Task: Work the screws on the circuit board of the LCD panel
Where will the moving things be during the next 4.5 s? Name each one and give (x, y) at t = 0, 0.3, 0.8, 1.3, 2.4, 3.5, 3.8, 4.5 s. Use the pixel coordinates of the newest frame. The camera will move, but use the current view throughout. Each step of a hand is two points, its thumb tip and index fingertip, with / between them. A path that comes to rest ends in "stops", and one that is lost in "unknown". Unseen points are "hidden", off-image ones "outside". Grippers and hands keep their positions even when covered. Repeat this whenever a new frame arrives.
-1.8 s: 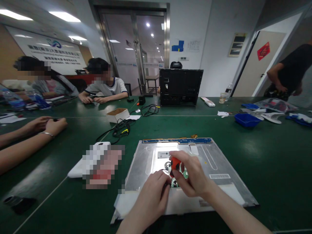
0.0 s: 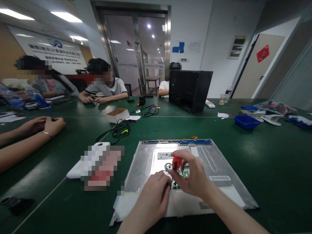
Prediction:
right hand: (173, 169)/(174, 156) (173, 167)/(169, 157) (173, 169)/(176, 157) (176, 171)/(172, 157) (175, 168)/(168, 158) (172, 170)/(172, 157) (174, 169)/(167, 155) (175, 169)/(169, 153)

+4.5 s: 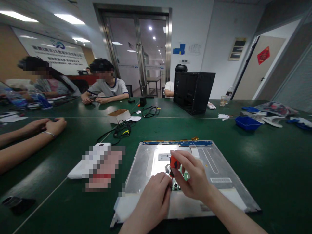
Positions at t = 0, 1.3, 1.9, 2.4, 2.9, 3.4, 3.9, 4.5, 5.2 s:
right hand: (177, 170)/(170, 154) (176, 170)/(175, 157) (177, 170)/(173, 156) (177, 168)/(171, 157) (175, 167)/(171, 158) (177, 170)/(174, 156) (174, 169)/(172, 159) (176, 169)/(177, 158) (175, 169)/(175, 160)

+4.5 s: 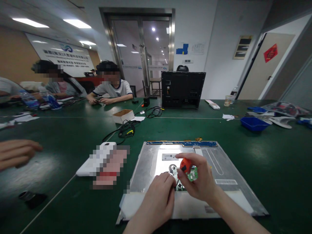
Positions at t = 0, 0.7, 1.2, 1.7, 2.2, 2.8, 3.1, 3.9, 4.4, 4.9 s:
right hand: (181, 169)/(181, 158) (180, 169)/(180, 160) (182, 170)/(180, 158) (181, 168)/(175, 158) (182, 169)/(186, 159) (182, 172)/(182, 156) (181, 170)/(179, 161) stops

